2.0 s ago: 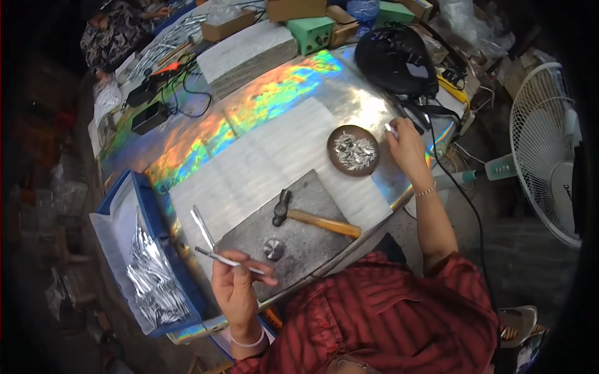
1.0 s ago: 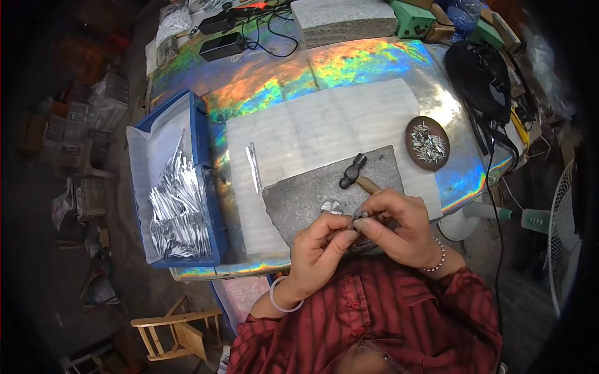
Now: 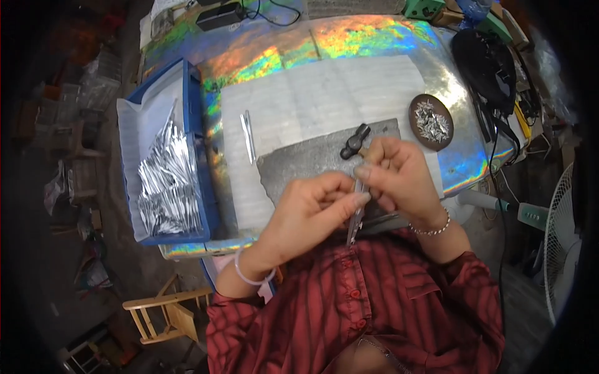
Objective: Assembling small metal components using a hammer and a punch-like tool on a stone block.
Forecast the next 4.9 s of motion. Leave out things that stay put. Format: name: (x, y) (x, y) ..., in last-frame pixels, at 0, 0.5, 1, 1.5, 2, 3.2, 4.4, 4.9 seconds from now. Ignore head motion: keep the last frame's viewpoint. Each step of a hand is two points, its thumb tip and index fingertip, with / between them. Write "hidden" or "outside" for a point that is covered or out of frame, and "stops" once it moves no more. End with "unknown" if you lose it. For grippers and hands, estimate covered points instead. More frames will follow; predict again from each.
slim silver metal piece: (360, 204) (366, 199) (369, 196) (446, 163) (463, 139) stops
slim silver metal piece: (355, 206) (360, 200) (363, 197) (373, 183) (360, 184) (375, 210) (358, 218) (343, 213)
left hand: (361, 201)/(358, 202) (375, 179)/(366, 185) (377, 176)/(365, 183) (375, 181)/(374, 176) (347, 182)/(338, 178) (370, 206)/(374, 202) (364, 228)/(350, 222) (344, 221)/(352, 213)
right hand: (360, 169)/(374, 173) (364, 150)/(377, 161) (368, 148)/(380, 160) (453, 128)/(455, 136) (409, 183)/(404, 164) (371, 185)/(375, 186) (361, 193)/(353, 196) (332, 196)/(346, 195)

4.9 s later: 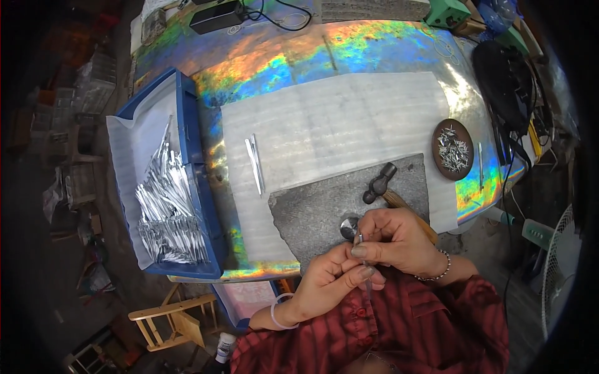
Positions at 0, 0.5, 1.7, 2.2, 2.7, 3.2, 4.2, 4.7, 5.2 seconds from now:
ball-peen hammer with wooden handle: (395, 201) (395, 201) (402, 195) (408, 195) (464, 137) (467, 133) (396, 236) (397, 238) (401, 230)
slim silver metal piece: (364, 265) (351, 251) hidden hidden hidden hidden hidden hidden hidden
slim silver metal piece: hidden hidden hidden hidden (298, 239) (301, 232) (322, 236) (312, 256) (309, 253)
left hand: (364, 271)/(372, 260) (350, 255)/(361, 248) (178, 162)/(174, 155) (151, 123)/(147, 126) (304, 243)/(304, 225) (317, 237)/(316, 232) (332, 251)/(344, 240) (343, 265)/(346, 253) (331, 259)/(333, 250)
right hand: (355, 251)/(369, 248) (347, 238)/(360, 234) (416, 212)/(412, 189) (417, 208)/(416, 188) (461, 152)/(466, 143) (460, 143)/(464, 148) (374, 265)/(367, 258) (376, 264)/(372, 257) (389, 250)/(372, 235)

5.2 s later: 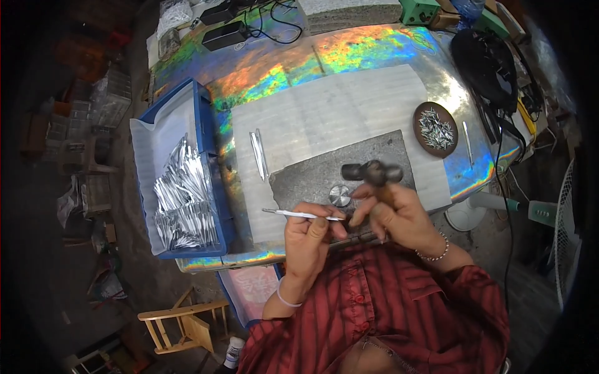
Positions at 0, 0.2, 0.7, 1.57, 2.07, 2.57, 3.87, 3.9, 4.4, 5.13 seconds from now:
ball-peen hammer with wooden handle: (380, 187) (395, 180) (394, 184) (358, 240) (377, 211) (442, 293) (378, 143) stops
slim silver metal piece: (468, 143) (468, 143) (468, 143) (468, 143) (468, 143) (468, 143) (465, 131) (465, 132) (453, 175) (372, 214)
slim silver metal piece: (301, 215) (296, 203) (309, 203) (347, 208) (349, 209) (355, 208) (290, 188) (292, 189) (350, 219) (363, 216)
left hand: (321, 220)/(324, 213) (322, 205)/(323, 200) (330, 203)/(332, 200) (350, 221)/(348, 203) (337, 212)/(346, 202) (343, 210)/(350, 202) (305, 192)/(306, 182) (305, 191)/(310, 185) (348, 215)/(358, 208) (359, 231)/(359, 221)
right hand: (371, 206)/(356, 195) (386, 193)/(382, 177) (381, 206)/(381, 190) (360, 237)/(352, 215) (396, 236)/(386, 201) (429, 270)/(425, 243) (470, 141)/(474, 135) (473, 138)/(477, 134) (457, 170)/(457, 155) (366, 224)/(373, 211)

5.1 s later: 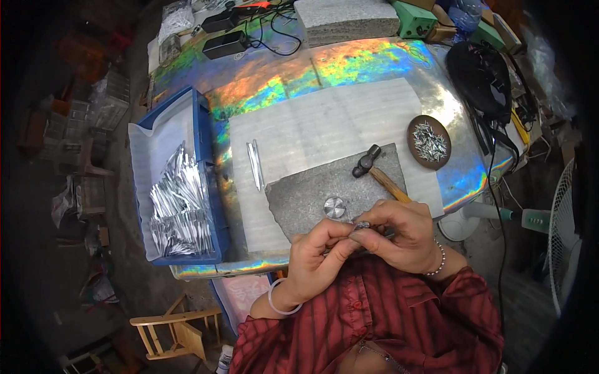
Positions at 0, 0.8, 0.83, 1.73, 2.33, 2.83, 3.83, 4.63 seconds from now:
slim silver metal piece: (365, 225) (364, 223) (364, 223) (374, 220) (396, 221) (382, 223) (360, 222) (404, 204)
slim silver metal piece: (356, 227) (358, 224) (358, 224) (368, 221) (393, 221) (378, 223) (356, 223) (333, 220)
left hand: (352, 241)/(352, 232) (368, 205)/(359, 209) (367, 202)/(359, 206) (389, 195)/(378, 197) (404, 189)/(405, 196) (385, 194)/(390, 202) (350, 198)/(360, 205) (333, 222)/(331, 215)
right hand: (359, 235)/(365, 223) (357, 182)/(368, 191) (356, 179)/(368, 189) (383, 170)/(389, 181) (409, 168)/(412, 180) (398, 175)/(402, 189) (356, 175)/(365, 187) (416, 164)/(415, 173)

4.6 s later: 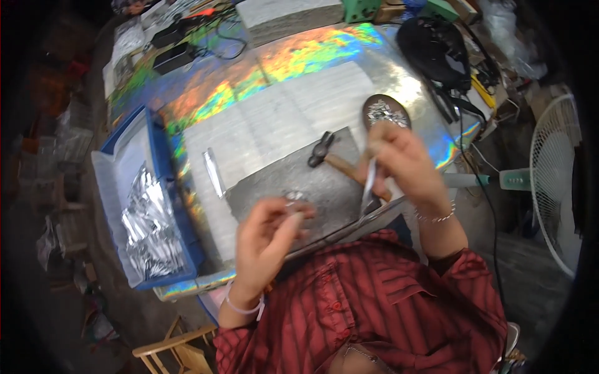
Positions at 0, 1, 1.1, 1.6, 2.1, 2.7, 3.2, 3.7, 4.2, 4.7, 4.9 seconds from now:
ball-peen hammer with wooden handle: (342, 165) (343, 163) (343, 165) (346, 172) (351, 220) (346, 241) (353, 175) (351, 166) stops
slim silver metal piece: (369, 186) (424, 128) (424, 128) (424, 128) (424, 128) (424, 128) (424, 128) (424, 128) (399, 160) (351, 213) (342, 201)
slim silver metal piece: (296, 215) (270, 209) (270, 210) (270, 210) (307, 214) (309, 213) (238, 212) (253, 195) (290, 209) (333, 205) (330, 205)
left hand: (295, 218)/(292, 210) (289, 211)/(291, 206) (291, 210)/(292, 207) (293, 210)/(293, 207) (299, 218)/(304, 209) (296, 216)/(301, 208) (266, 216)/(269, 205) (262, 198)/(270, 192) (292, 207)/(299, 198) (328, 213)/(328, 195) (326, 221)/(326, 209)
right hand: (375, 143)/(375, 152) (366, 186)/(359, 164) (368, 187)/(358, 165) (365, 189)/(359, 164) (379, 238)/(355, 203) (382, 242)/(364, 214) (381, 201)/(369, 167) (415, 135)/(417, 122) (428, 115)/(431, 116) (360, 205)/(356, 196) (342, 209)/(343, 198)

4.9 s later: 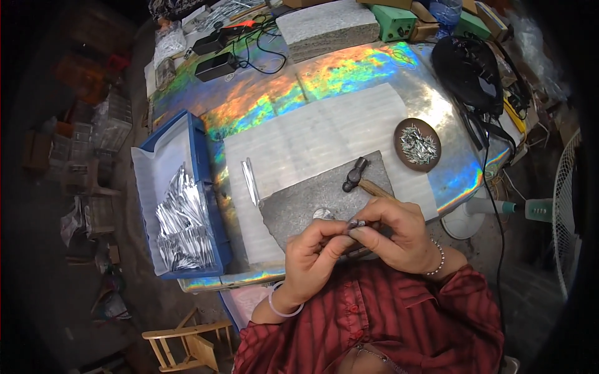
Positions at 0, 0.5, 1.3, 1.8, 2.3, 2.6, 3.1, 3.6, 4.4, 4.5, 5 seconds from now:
slim silver metal piece: (360, 223) (362, 223) (368, 218) (446, 174) (455, 153) stops
slim silver metal piece: (351, 225) (354, 225) (362, 220) (346, 200) (351, 219) (354, 245) (342, 248) (337, 238) (328, 249) (328, 251) (285, 227)
left hand: (345, 239)/(347, 228) (353, 239)/(352, 237) (367, 200)/(369, 201) (349, 209)/(348, 198) (337, 223)/(331, 225) (351, 259)/(349, 250) (340, 254)/(348, 237) (337, 243)/(346, 225) (329, 251)/(331, 243) (329, 252)/(330, 245) (274, 234)/(279, 222)
right hand: (359, 231)/(361, 221) (358, 230)/(366, 226) (359, 176)/(370, 186) (447, 140)/(450, 147) (391, 213)/(384, 194) (353, 236)/(348, 235) (331, 228)/(335, 233) (325, 222)/(330, 225) (316, 227)/(315, 225) (316, 227)/(314, 226) (315, 226)/(309, 221)

